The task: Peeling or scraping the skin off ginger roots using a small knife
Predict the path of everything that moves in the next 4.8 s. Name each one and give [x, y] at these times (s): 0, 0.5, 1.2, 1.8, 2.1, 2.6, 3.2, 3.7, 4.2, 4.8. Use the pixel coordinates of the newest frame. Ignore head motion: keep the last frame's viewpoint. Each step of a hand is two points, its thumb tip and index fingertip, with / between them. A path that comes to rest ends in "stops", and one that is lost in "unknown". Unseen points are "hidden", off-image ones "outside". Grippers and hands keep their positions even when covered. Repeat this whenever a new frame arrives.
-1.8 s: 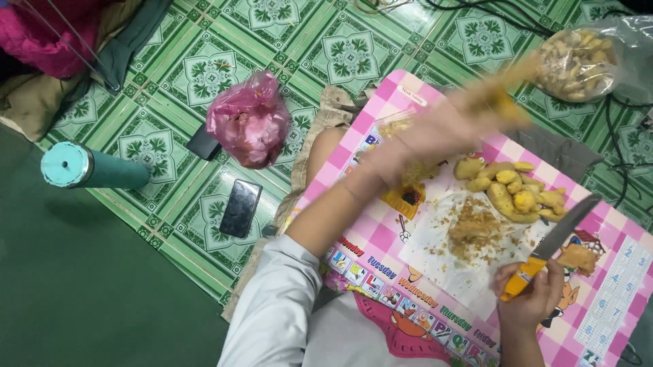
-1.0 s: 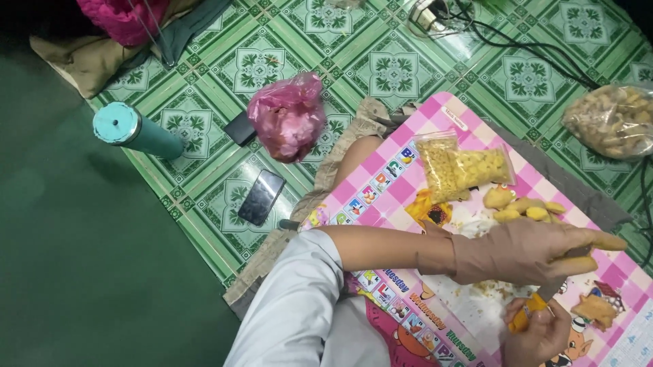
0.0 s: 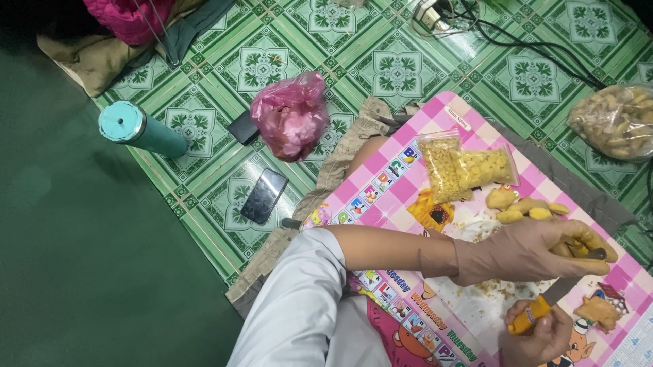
small knife with orange handle: [556, 292] [543, 297] [550, 290] [558, 293] [566, 294] [560, 294] [562, 294] [564, 294] [572, 299] [562, 300]
left hand: [594, 272]/[604, 262] [597, 269]/[603, 256] [596, 265]/[588, 265] [609, 281]/[579, 275] [599, 284]/[574, 275] [599, 281]/[564, 275] [595, 298]/[573, 285] [592, 295]/[587, 290] [582, 310]/[595, 296] [584, 319]/[616, 312]
right hand: [544, 320]/[548, 308] [536, 318]/[543, 307] [537, 320]/[545, 308] [544, 321]/[552, 311] [550, 323]/[558, 315] [543, 322]/[551, 313] [541, 324]/[554, 314] [546, 322]/[555, 313] [551, 325]/[562, 322] [543, 330]/[548, 324]

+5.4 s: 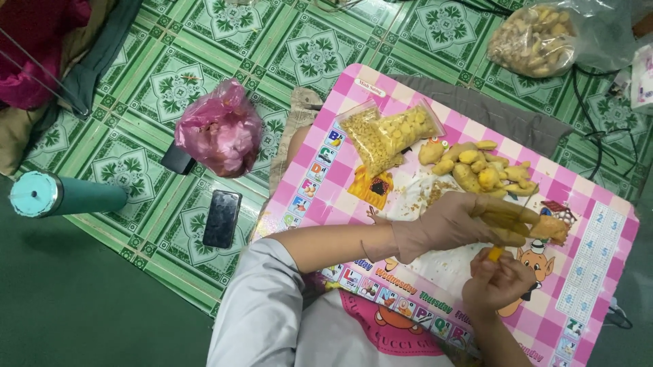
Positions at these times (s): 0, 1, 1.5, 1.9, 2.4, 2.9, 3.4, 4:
small knife with orange handle: [499, 241] [498, 227] [496, 226] [498, 223] [497, 223] [496, 225] [500, 225] [499, 230]
left hand: [509, 245]/[531, 219] [505, 224]/[514, 198] [508, 227]/[519, 207] [504, 223]/[511, 201] [501, 221]/[511, 193] [503, 222]/[511, 203] [501, 224]/[510, 199] [500, 229]/[505, 214]
right hand: [489, 261]/[507, 262] [492, 259]/[495, 255] stops

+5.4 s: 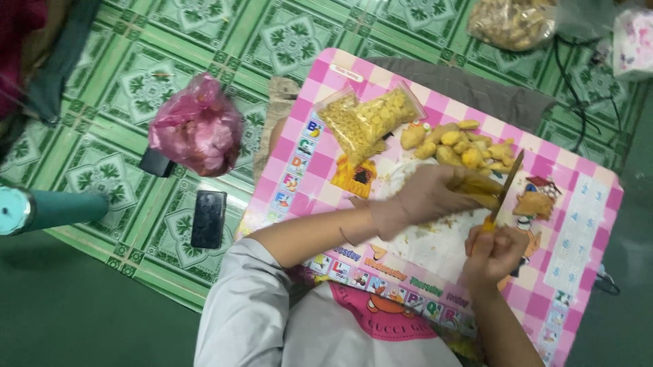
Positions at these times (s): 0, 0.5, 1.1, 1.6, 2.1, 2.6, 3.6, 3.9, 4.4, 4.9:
small knife with orange handle: [498, 205] [514, 197] [499, 197] [454, 218] [444, 206] [445, 210] [431, 210] [427, 215] [439, 214] [439, 219]
ginger root piece: hidden hidden [457, 188] [439, 200] [436, 195] [428, 182] [426, 179] [425, 182] [428, 185] [434, 186]
left hand: [490, 212]/[489, 192] [436, 177]/[440, 186] [472, 206]/[472, 184] [444, 215]/[451, 167] [442, 201]/[449, 169] [441, 206]/[438, 151] [448, 194]/[449, 166] [439, 190]/[442, 171] [449, 190]/[448, 177] [448, 192]/[453, 179]
right hand: [493, 233]/[496, 236] [512, 226]/[508, 224] [498, 228]/[497, 225] [473, 242]/[471, 232] [459, 246]/[461, 226] [468, 237]/[453, 219] [462, 240]/[449, 219] [462, 245]/[444, 226] [463, 246]/[457, 219] [457, 247]/[453, 222]

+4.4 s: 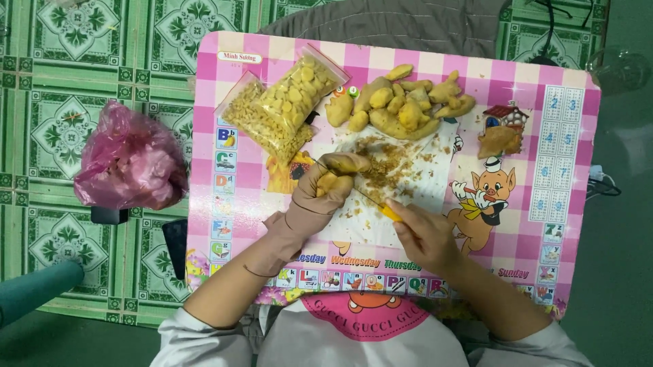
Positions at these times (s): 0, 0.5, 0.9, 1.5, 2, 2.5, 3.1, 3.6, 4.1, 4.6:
small knife with orange handle: [367, 197] [366, 203] [363, 196] [361, 190] [358, 192] [361, 190] [361, 186] [361, 187] [366, 176] [377, 186]
ginger root piece: [335, 177] [339, 178] [333, 181] [332, 180] [330, 182] [328, 179] [321, 186] [332, 182] stops
left hand: [358, 177]/[357, 160] [353, 183]/[360, 162] [353, 177]/[356, 157] [354, 176]/[354, 162] [355, 175]/[352, 157] [354, 176]/[353, 158] [342, 184]/[342, 159] [357, 191]/[349, 166] [359, 184]/[351, 159] [359, 190]/[347, 140]
right hand: [400, 224]/[386, 197] [393, 228]/[380, 203] [387, 224]/[379, 202] [388, 222]/[379, 197] [384, 220]/[374, 198] [385, 220]/[379, 196] [388, 210]/[379, 193] [388, 210]/[377, 194] [393, 202]/[380, 191] [399, 208]/[393, 198]

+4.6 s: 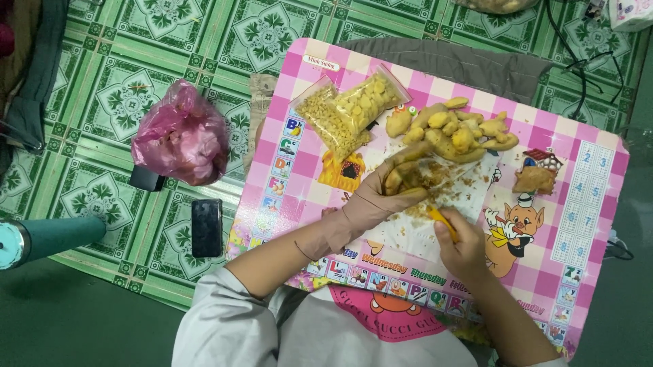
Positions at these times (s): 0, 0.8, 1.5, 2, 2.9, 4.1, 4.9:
left hand: [424, 193]/[419, 148] [421, 192]/[413, 174] [428, 195]/[424, 161] [424, 197]/[419, 164] [422, 189]/[417, 174] [418, 187]/[416, 171] [411, 194]/[420, 177]
right hand: [443, 223]/[435, 215] [431, 221]/[440, 213] [439, 231]/[431, 207] [436, 237]/[428, 214] [435, 227]/[432, 210] stops

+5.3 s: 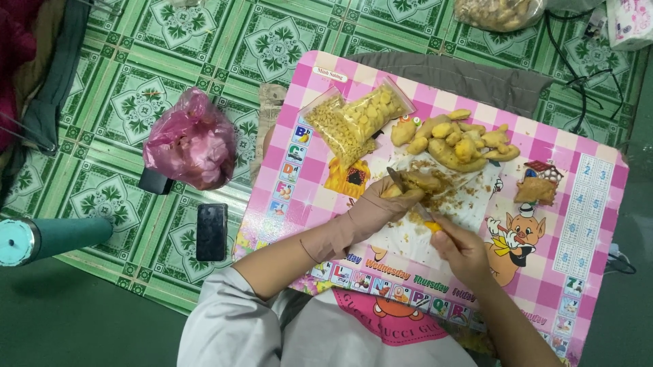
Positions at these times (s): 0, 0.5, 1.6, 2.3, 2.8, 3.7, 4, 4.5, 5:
left hand: [418, 197]/[424, 187] [422, 209]/[419, 169] [419, 194]/[419, 165] [422, 194]/[424, 168] [421, 192]/[421, 169] [419, 189]/[424, 171] [420, 189]/[423, 173] [419, 189]/[423, 171] [420, 191]/[417, 174]
right hand: [443, 236]/[433, 216] [456, 230]/[441, 210] [444, 238]/[433, 217] [439, 243]/[426, 220] [440, 236]/[429, 212] stops

